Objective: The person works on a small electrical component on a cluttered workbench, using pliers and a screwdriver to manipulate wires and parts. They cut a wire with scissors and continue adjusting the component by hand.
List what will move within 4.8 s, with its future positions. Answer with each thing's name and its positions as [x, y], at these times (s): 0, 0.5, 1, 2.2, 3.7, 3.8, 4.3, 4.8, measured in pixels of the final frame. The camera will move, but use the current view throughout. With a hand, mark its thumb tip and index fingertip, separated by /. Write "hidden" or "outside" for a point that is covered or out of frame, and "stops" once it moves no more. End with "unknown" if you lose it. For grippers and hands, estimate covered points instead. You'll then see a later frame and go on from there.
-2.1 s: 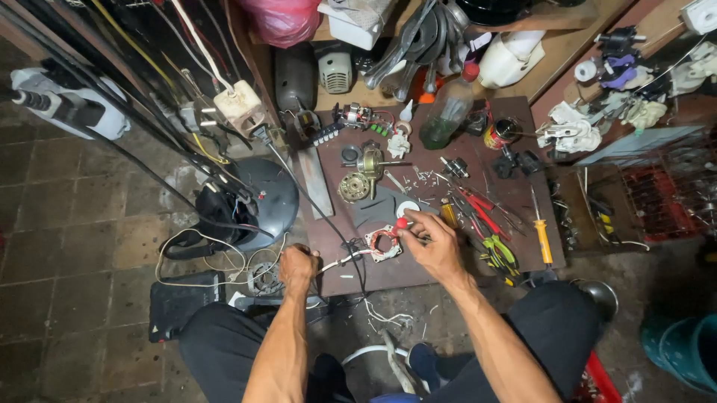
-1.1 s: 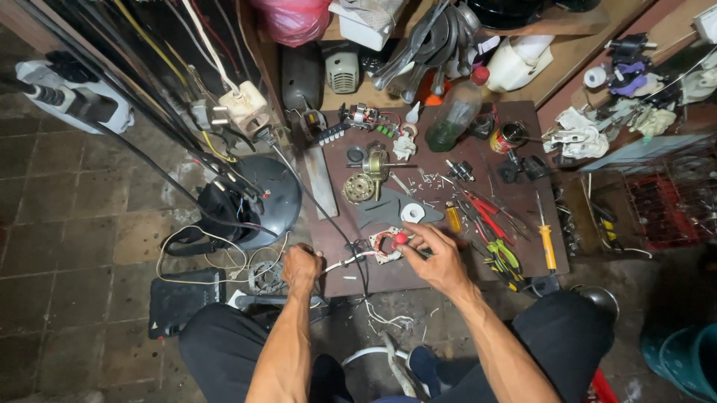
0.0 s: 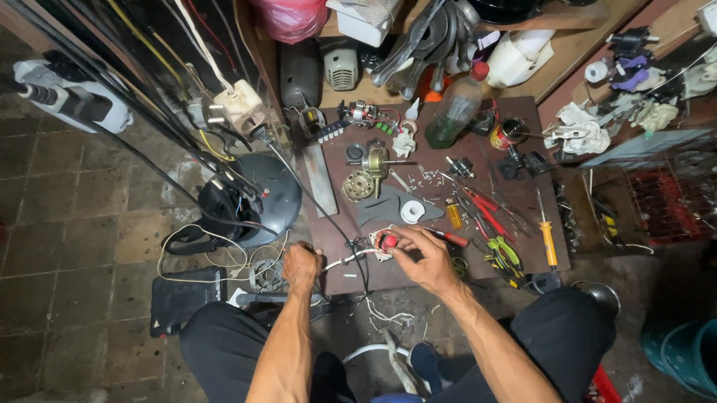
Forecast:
red-handled screwdriver: [389, 241] [389, 235] [395, 227] [395, 228] [399, 239] stops
right hand: [392, 248]/[392, 229] [392, 241]/[394, 224] [398, 234]/[401, 217] [398, 231]/[396, 218] [400, 248]/[399, 228] [397, 251]/[397, 230] [393, 252]/[392, 230] [393, 251]/[390, 232]

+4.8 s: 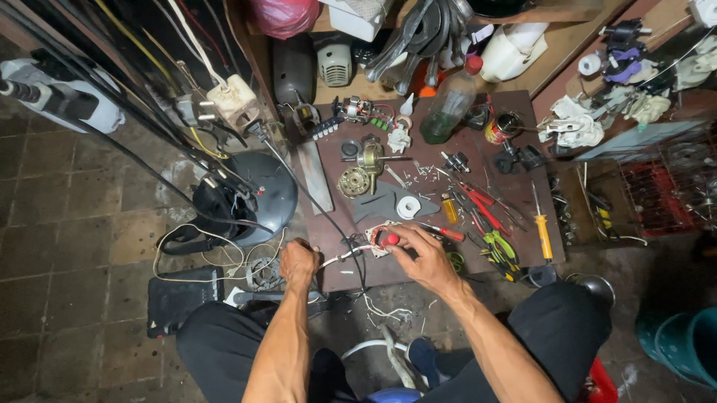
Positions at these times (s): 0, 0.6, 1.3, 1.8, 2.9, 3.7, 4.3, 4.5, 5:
red-handled screwdriver: [391, 238] [391, 240] [390, 239] [355, 236] [393, 240] stops
right hand: [389, 247]/[386, 228] [392, 249]/[387, 230] [393, 248]/[391, 228] [358, 252]/[359, 221] [392, 250]/[384, 225] [393, 256]/[386, 230] [391, 251]/[384, 234] [391, 250]/[386, 231] [391, 245]/[387, 230]

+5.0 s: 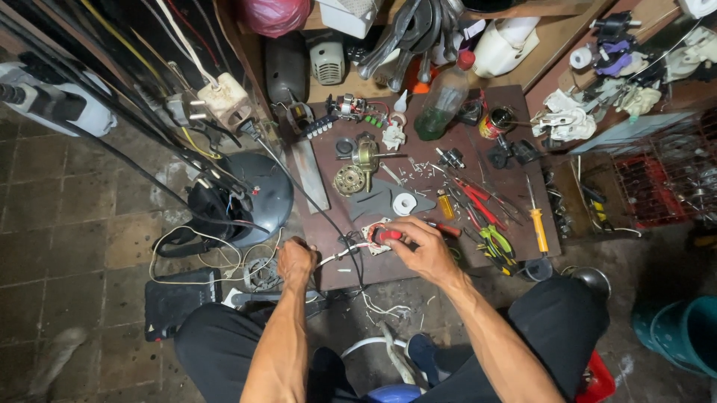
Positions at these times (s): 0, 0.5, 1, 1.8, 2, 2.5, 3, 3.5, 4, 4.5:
red-handled screwdriver: [391, 235] [391, 227] [397, 225] [411, 237] [420, 258] [389, 284] [385, 278] [387, 274] stops
right hand: [387, 241]/[383, 227] [390, 233]/[389, 221] [395, 230]/[394, 217] [417, 241]/[421, 229] [430, 270]/[438, 255] [390, 309]/[389, 301] [387, 301]/[387, 290] [389, 298]/[389, 286] stops

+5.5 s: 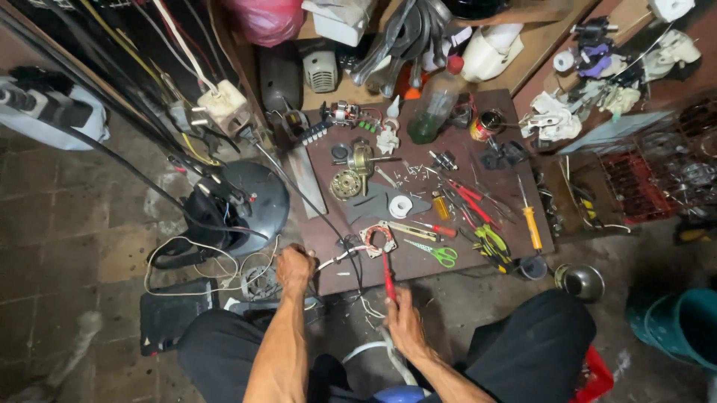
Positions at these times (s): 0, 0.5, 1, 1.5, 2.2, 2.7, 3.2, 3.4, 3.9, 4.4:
red-handled screwdriver: [388, 275] [385, 279] [386, 281] [389, 276] [386, 278] [410, 259] [407, 236] [403, 224] [389, 216] [396, 221]
right hand: [390, 301]/[391, 294] [391, 302]/[390, 296] [389, 302]/[390, 297] [392, 301]/[392, 290] [390, 302]/[390, 294] [415, 281]/[416, 268] [407, 246]/[410, 238] [395, 233]/[402, 227] [382, 224]/[386, 218] [389, 232]/[393, 222]

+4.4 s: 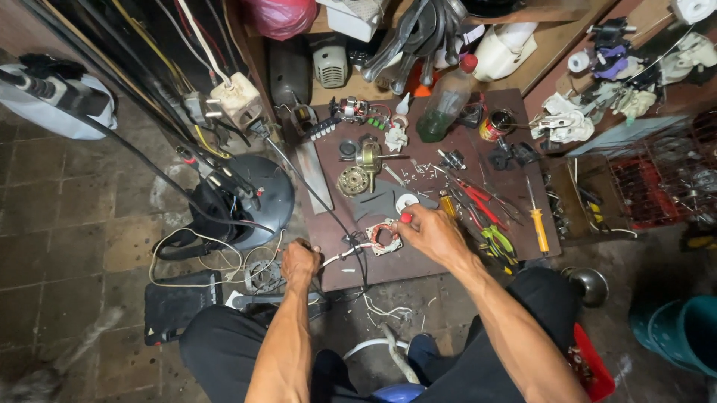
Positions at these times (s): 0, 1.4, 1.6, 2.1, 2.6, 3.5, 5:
red-handled screwdriver: [404, 219] [393, 221] [398, 218] [406, 222] [432, 257] [438, 275] [421, 255]
right hand: [397, 230]/[402, 221] [393, 233]/[389, 220] [398, 231]/[396, 216] [405, 233]/[404, 220] [447, 270]/[452, 261] [437, 295]/[441, 283] [429, 269]/[429, 256]

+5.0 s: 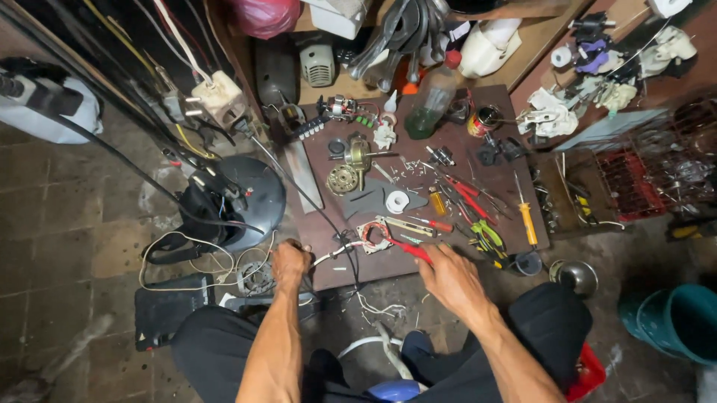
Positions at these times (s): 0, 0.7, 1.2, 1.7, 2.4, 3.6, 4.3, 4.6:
red-handled screwdriver: [411, 250] [387, 213] [389, 216] [393, 224] [379, 226] [377, 217] stops
right hand: [419, 263]/[420, 250] [385, 222]/[388, 217] [385, 226]/[390, 219] [391, 237]/[394, 230] [378, 234]/[379, 226] [375, 225]/[372, 214] stops

